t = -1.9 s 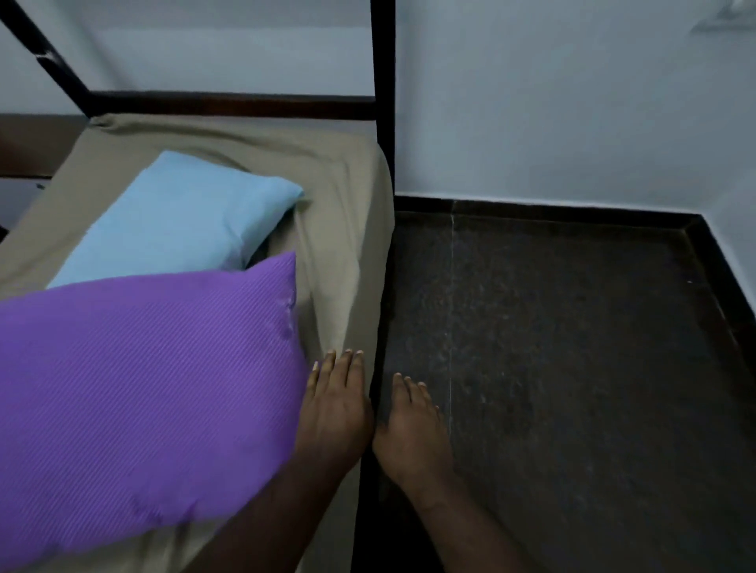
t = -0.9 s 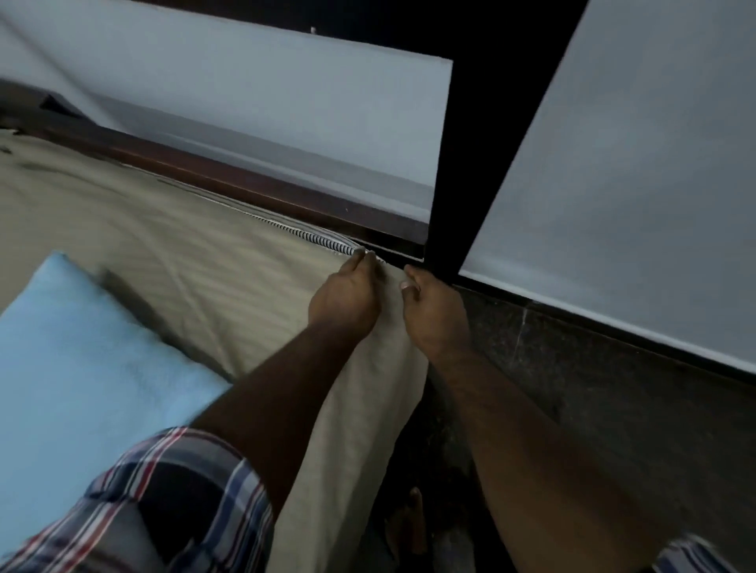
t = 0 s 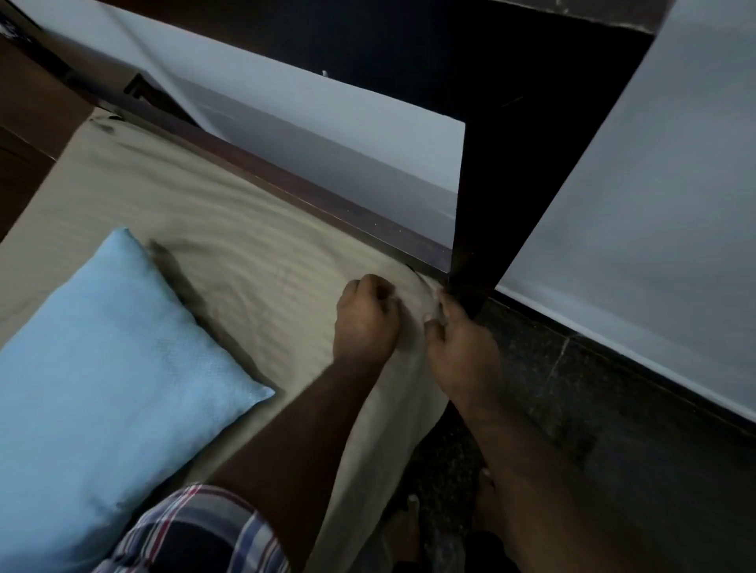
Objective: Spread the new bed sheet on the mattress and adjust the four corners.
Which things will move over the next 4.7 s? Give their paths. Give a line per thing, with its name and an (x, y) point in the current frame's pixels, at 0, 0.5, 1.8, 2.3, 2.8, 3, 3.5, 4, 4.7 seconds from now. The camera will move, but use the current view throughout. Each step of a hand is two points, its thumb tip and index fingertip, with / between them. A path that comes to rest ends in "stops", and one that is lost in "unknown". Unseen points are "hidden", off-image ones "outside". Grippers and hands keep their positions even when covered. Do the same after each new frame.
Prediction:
beige striped bed sheet: (266, 278) (278, 287) (308, 312) (325, 316) (321, 307) (325, 309) (315, 318) (319, 315) (324, 336)
left hand: (386, 301)/(387, 289) (403, 311)/(389, 309) (430, 368)/(401, 370) (417, 357)/(393, 371) (416, 365)/(386, 379) (418, 363)/(389, 377) (405, 344)/(389, 359) (399, 339)/(404, 349) (424, 338)/(418, 349)
right hand: (431, 316)/(442, 285) (457, 310)/(453, 305) (455, 361)/(455, 350) (455, 349)/(443, 344) (439, 336)/(437, 348) (446, 345)/(440, 340) (420, 372)/(420, 363) (489, 346)/(494, 351) (624, 362)/(634, 365)

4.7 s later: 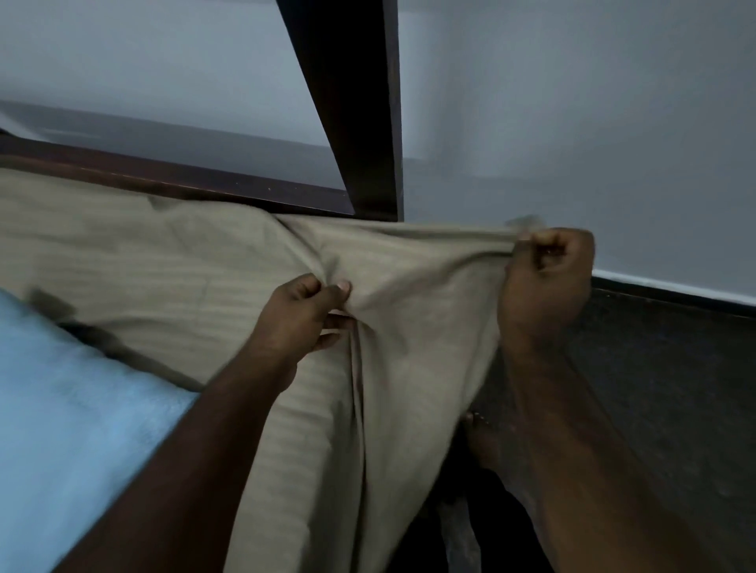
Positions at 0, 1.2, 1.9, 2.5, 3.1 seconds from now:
beige striped bed sheet: (242, 307) (274, 363) (228, 298) (221, 294) (241, 304)
left hand: (347, 280)/(346, 294) (283, 258)/(280, 261) (323, 239)/(321, 225) (342, 263)/(329, 248) (349, 322)/(323, 345)
right hand: (525, 241)/(533, 240) (404, 280)/(404, 262) (380, 266)/(376, 258) (382, 273)/(379, 276) (385, 285)/(386, 282)

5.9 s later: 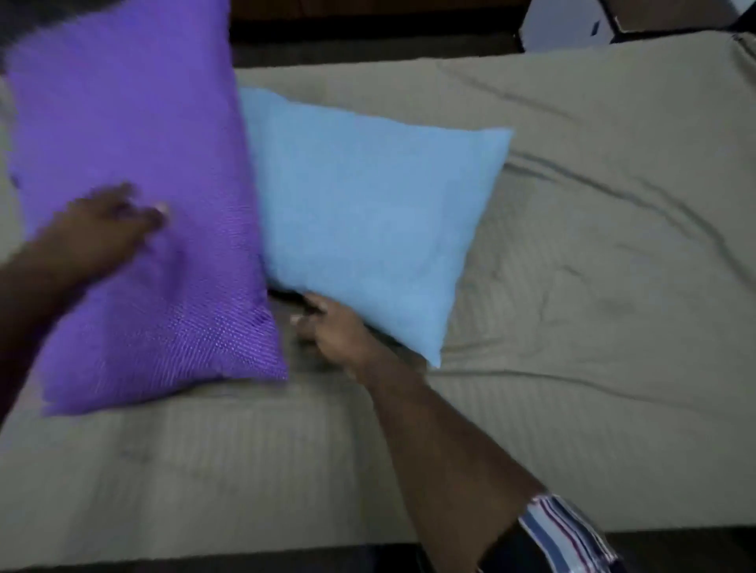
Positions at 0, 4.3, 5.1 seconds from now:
beige striped bed sheet: (496, 343) (549, 380) (465, 421)
purple dotted pillow: (142, 201) (198, 285) (198, 285)
light blue pillow: (372, 219) (351, 275) (351, 275)
left hand: (172, 199)/(157, 218) (565, 516)/(575, 509) (400, 525)/(405, 539)
right hand: (287, 322)/(293, 301) (689, 550)/(670, 529) (477, 511)/(444, 490)

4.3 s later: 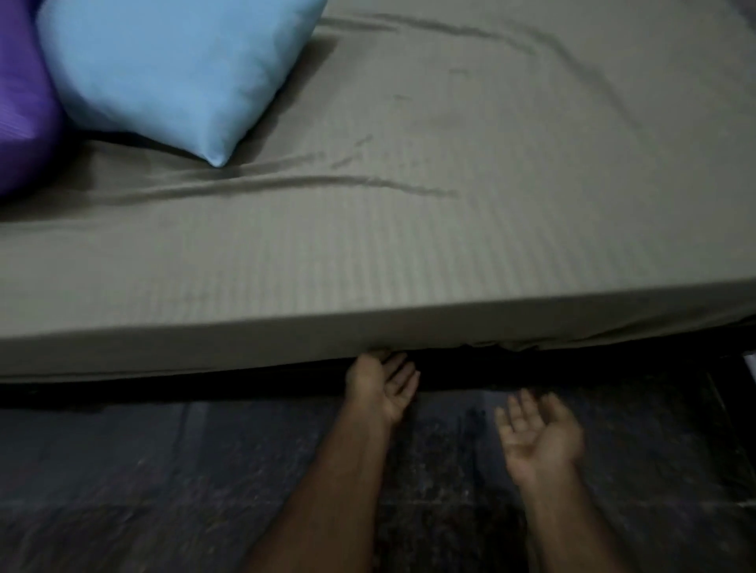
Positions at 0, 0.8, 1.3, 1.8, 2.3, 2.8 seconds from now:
beige striped bed sheet: (378, 213) (267, 247) (154, 238) (152, 251) (161, 250) (11, 248)
left hand: (385, 353)/(400, 348) (152, 311)/(149, 320) (131, 314)/(122, 325) (29, 308)/(47, 339) outside outside
right hand: (542, 400)/(529, 386) (291, 350)/(267, 336) unknown

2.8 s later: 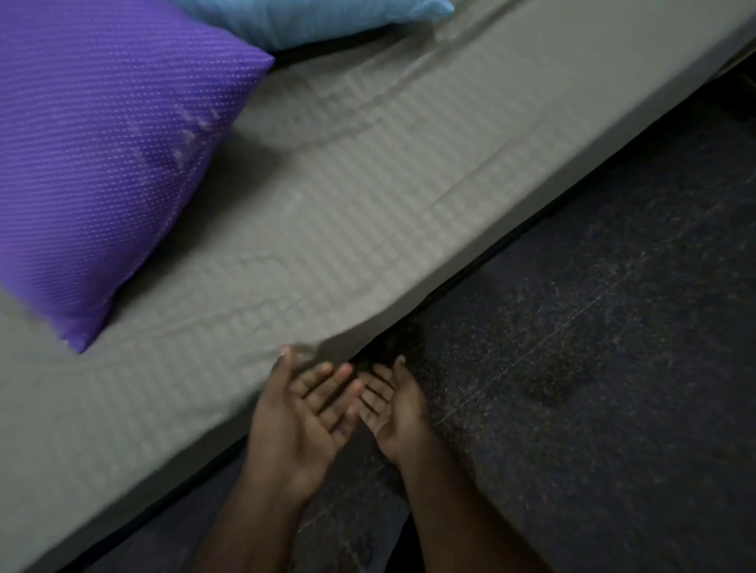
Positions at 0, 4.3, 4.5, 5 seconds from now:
beige striped bed sheet: (319, 213) outside outside outside
left hand: (295, 345)/(335, 362) outside outside outside
right hand: (396, 356)/(367, 366) outside outside outside

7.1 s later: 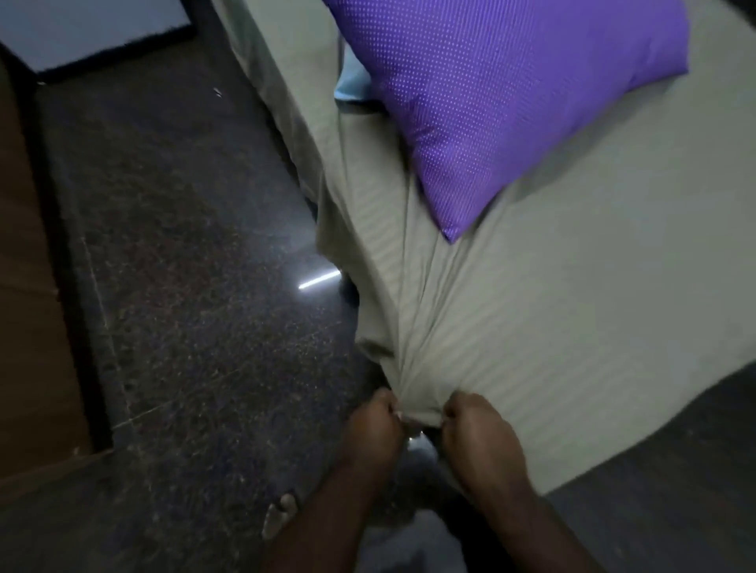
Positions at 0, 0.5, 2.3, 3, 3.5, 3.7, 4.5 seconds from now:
beige striped bed sheet: (543, 272) (540, 284) (471, 284) (483, 288) (482, 284) (485, 278) (449, 277)
left hand: (396, 419)/(397, 419) (365, 393)/(375, 396) (378, 290)/(393, 323) (372, 310)/(393, 346) (391, 308)/(418, 318) (396, 313)/(416, 339) (348, 237)/(361, 222)
right hand: (448, 422)/(445, 422) (396, 474)/(396, 463) (443, 416)/(452, 385) (427, 414)/(425, 406) (441, 436)/(442, 406) (452, 427)/(460, 390) (362, 294)/(361, 281)

